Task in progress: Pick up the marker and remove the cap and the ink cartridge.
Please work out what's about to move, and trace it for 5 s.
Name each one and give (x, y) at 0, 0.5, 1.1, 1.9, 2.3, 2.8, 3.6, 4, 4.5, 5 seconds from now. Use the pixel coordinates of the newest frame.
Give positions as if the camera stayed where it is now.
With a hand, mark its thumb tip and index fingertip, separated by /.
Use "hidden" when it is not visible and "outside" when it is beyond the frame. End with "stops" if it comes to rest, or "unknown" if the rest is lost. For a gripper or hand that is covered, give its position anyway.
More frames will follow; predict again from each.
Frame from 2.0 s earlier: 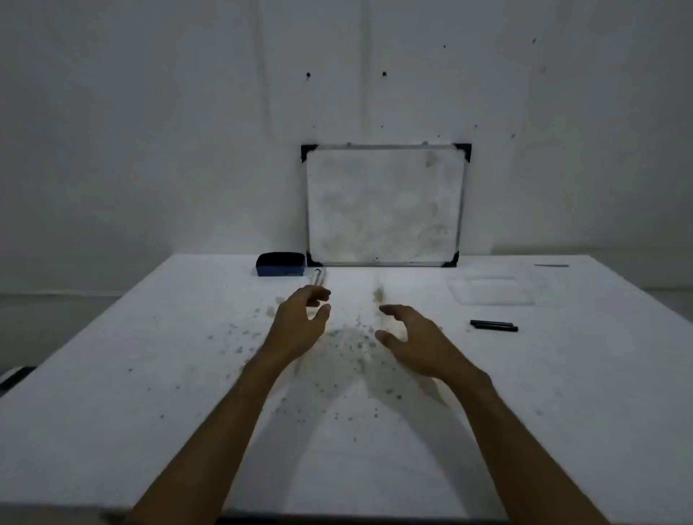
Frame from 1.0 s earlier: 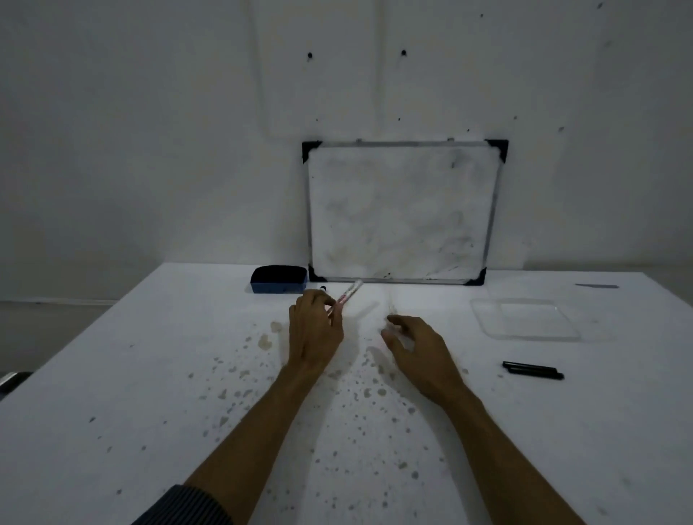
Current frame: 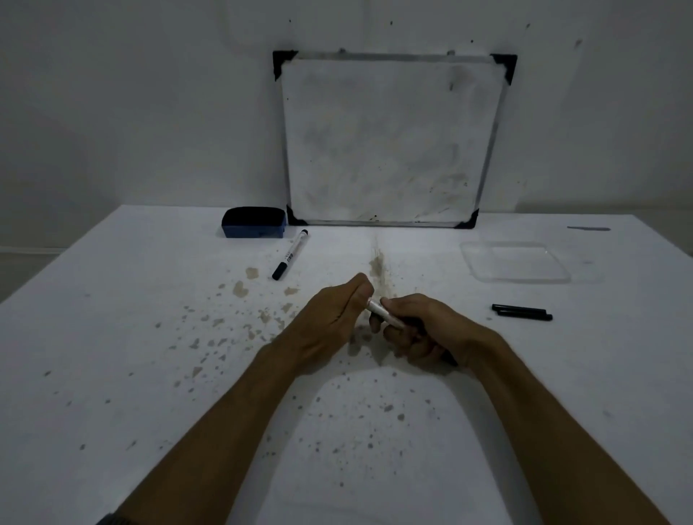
white marker with black cap and reddish label: (403, 327) (411, 331) (409, 334) (376, 306) (396, 297) (383, 293) (408, 269) (384, 281) (412, 265) (434, 272)
small white marker end cap: hidden hidden hidden hidden (335, 273) (338, 287) hidden hidden hidden hidden
dark ink cartridge: hidden hidden hidden hidden hidden hidden hidden hidden (353, 300) (356, 282)
left hand: (364, 284)/(361, 311) (372, 293)/(367, 322) (370, 286)/(365, 312) (348, 267)/(351, 309) (331, 265)/(326, 282) (356, 272)/(356, 269) (372, 279)/(380, 285) (357, 282)/(389, 288) (365, 279)/(391, 290) (351, 279)/(369, 276)
right hand: (383, 296)/(372, 330) (385, 298)/(385, 333) (381, 299)/(385, 335) (368, 289)/(369, 314) (382, 288)/(377, 284) (373, 294)/(366, 273) (399, 262)/(392, 269) (369, 278)/(371, 282) (403, 255)/(396, 269) (435, 251)/(413, 265)

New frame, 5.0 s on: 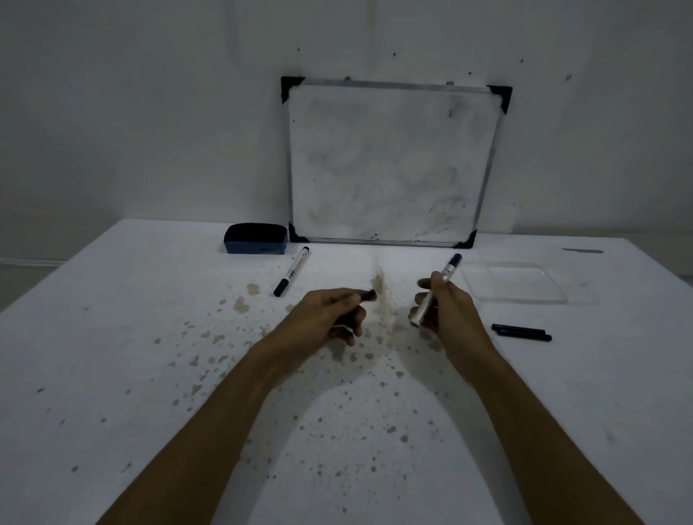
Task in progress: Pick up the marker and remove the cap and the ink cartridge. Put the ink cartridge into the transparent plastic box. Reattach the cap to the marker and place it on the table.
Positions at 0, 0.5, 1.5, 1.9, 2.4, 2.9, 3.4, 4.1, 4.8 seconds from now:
white marker with black cap and reddish label: (435, 291) (388, 316) (403, 320) (403, 320) (403, 320) (406, 324) (413, 317) (377, 339) (372, 339)
dark ink cartridge: (358, 300) (348, 294) (535, 250) (533, 275) (526, 278) stops
black ink cartridge: (519, 329) (519, 329) (519, 329) (519, 329) (519, 329) (519, 329) (518, 327) (427, 289) (415, 294)
left hand: (354, 297)/(371, 294) (349, 295)/(351, 290) (529, 253)/(526, 251) (521, 279)/(522, 274) (515, 269)/(515, 261) (430, 338)/(425, 328) (442, 316)/(437, 304) (395, 306)/(406, 307) (401, 307)/(408, 300)
right hand: (436, 271)/(414, 284) (383, 316)/(392, 309) (587, 328)/(587, 323) (580, 323)/(581, 318) (541, 309)/(538, 306) (508, 333)/(513, 322) (496, 323)/(498, 319) (447, 283)/(433, 286) (419, 299)/(408, 291)

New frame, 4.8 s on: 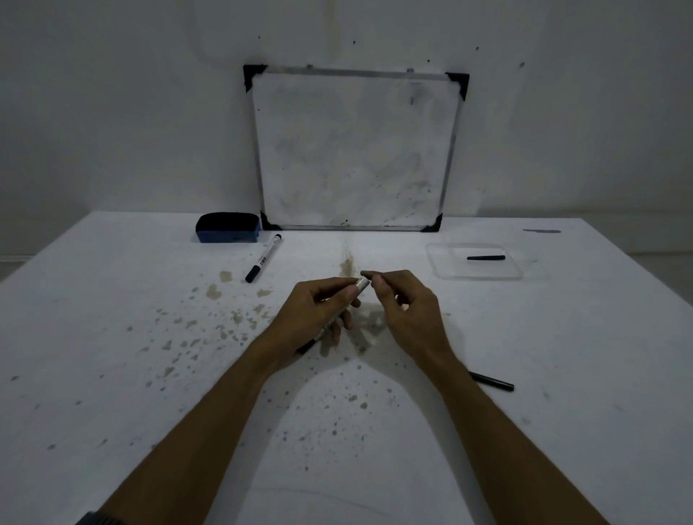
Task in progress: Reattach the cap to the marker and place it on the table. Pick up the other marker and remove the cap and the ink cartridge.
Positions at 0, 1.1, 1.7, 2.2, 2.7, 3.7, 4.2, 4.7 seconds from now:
white marker with black cap and reddish label: (334, 317) (315, 316) (322, 310) (320, 312) (338, 304) (411, 263) stops
small white marker end cap: hidden hidden (352, 276) (348, 278) (366, 281) (409, 241) stops
left hand: (360, 286)/(368, 280) (334, 282)/(343, 285) (343, 285)/(348, 275) (335, 283)/(341, 300) (349, 294)/(356, 284) (415, 257)/(403, 266) (407, 255)/(401, 275) (282, 272)/(281, 270)
right hand: (379, 279)/(369, 272) (361, 268)/(355, 257) (361, 271)/(357, 261) (355, 275)/(349, 270) (376, 278)/(368, 274) (464, 306)/(473, 293) (468, 308)/(473, 296) (336, 319)/(341, 302)

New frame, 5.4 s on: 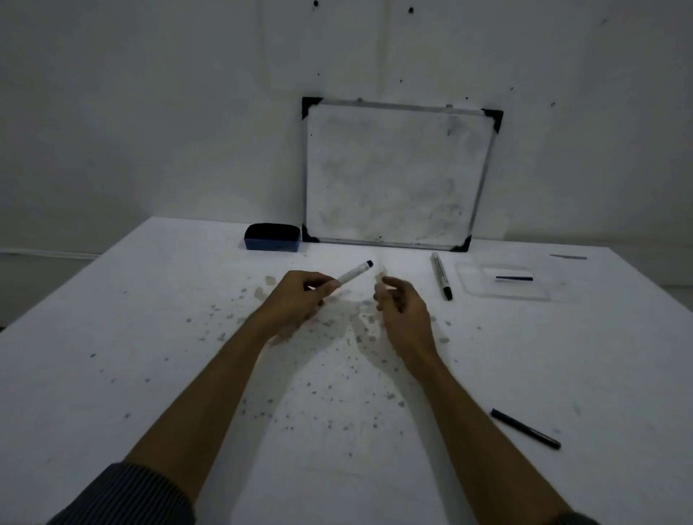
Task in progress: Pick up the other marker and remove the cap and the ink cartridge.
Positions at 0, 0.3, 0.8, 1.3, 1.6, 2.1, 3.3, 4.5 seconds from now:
white marker with black cap and black end: (336, 284) (363, 332) (369, 315) (365, 323) (352, 333) (364, 330) (363, 333) (341, 320)
small black marker end cap: (369, 264) (397, 311) hidden hidden hidden hidden hidden hidden
left hand: (336, 280)/(337, 281) (366, 329)/(367, 332) (383, 312)/(385, 306) (382, 317)/(382, 313) (375, 323)/(382, 344) (387, 320)/(395, 320) (385, 325)/(390, 332) (367, 314)/(368, 309)
right hand: (381, 283)/(382, 279) (404, 303)/(392, 320) (396, 288)/(393, 323) (396, 287)/(393, 331) (388, 299)/(392, 339) (402, 298)/(397, 326) (393, 299)/(396, 343) (381, 313)/(379, 300)

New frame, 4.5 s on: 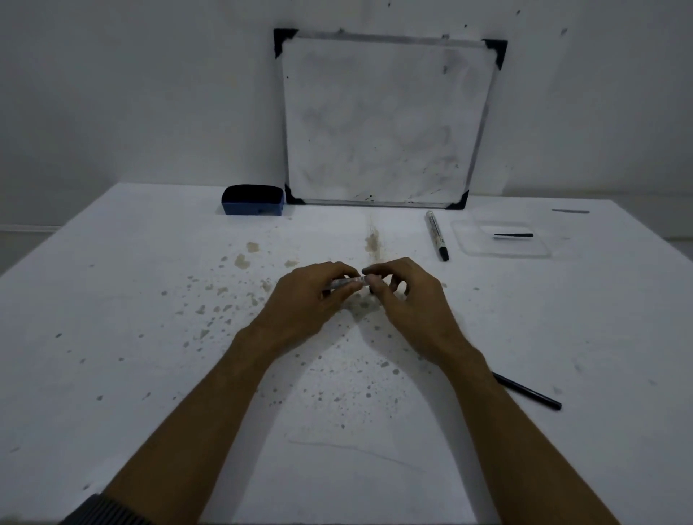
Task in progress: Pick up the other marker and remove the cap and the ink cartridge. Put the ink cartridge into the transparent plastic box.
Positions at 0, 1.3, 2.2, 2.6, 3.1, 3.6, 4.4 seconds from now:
white marker with black cap and black end: (330, 287) (385, 271) (379, 245) (362, 245) (301, 239) (351, 272) (349, 280)
grey ink cartridge: hidden hidden (418, 289) (412, 282) (385, 262) (401, 267) (540, 261)
left hand: (358, 279)/(358, 274) (401, 277)/(406, 273) (396, 256)/(395, 247) (382, 253)/(385, 255) (313, 238)/(326, 252) (346, 274)/(336, 287) (505, 287)/(502, 273)
right hand: (372, 278)/(370, 263) (423, 256)/(393, 251) (421, 251)/(393, 245) (416, 246)/(385, 249) (399, 270)/(386, 260) (407, 267)/(405, 262) (566, 267)/(561, 259)

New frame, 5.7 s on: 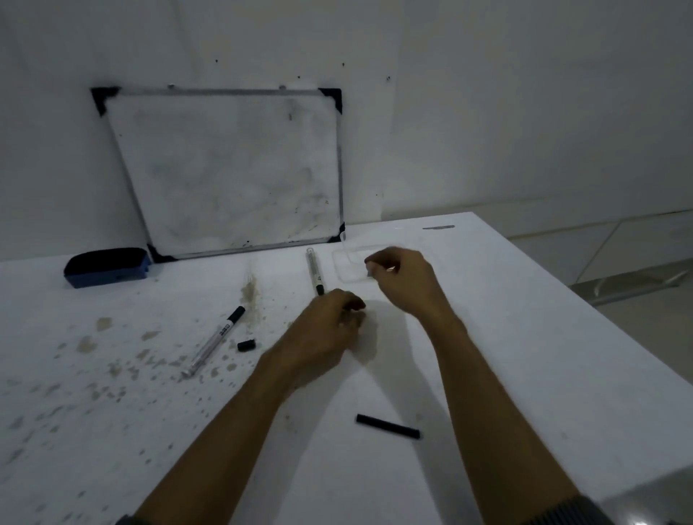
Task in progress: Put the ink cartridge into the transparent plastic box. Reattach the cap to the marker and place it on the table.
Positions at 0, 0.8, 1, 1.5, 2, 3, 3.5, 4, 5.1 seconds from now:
white marker with black cap and black end: (214, 342) (215, 338) (228, 330) (275, 375) (277, 387) (206, 351) (198, 340) (210, 346) (274, 342)
small black marker end cap: (246, 345) (246, 345) (246, 345) (246, 345) (246, 345) (246, 345) (244, 343) (251, 319) (284, 288)
black ink cartridge: (388, 427) (388, 427) (388, 427) (388, 427) (373, 408) (254, 309) hidden hidden hidden
left hand: (362, 309)/(366, 303) (219, 339)/(218, 332) (229, 329)/(231, 317) (286, 351)/(303, 357) (292, 368)/(303, 376) (221, 335)/(230, 318) (207, 325)/(218, 317) (218, 338)/(230, 323) (281, 330)/(284, 321)
right hand: (371, 263)/(367, 261) (263, 337)/(265, 312) (250, 335)/(254, 312) (307, 399)/(304, 394) (356, 401)/(359, 391) (274, 299)/(273, 291) (239, 350)/(238, 339) (258, 317)/(252, 307) (291, 287)/(284, 280)

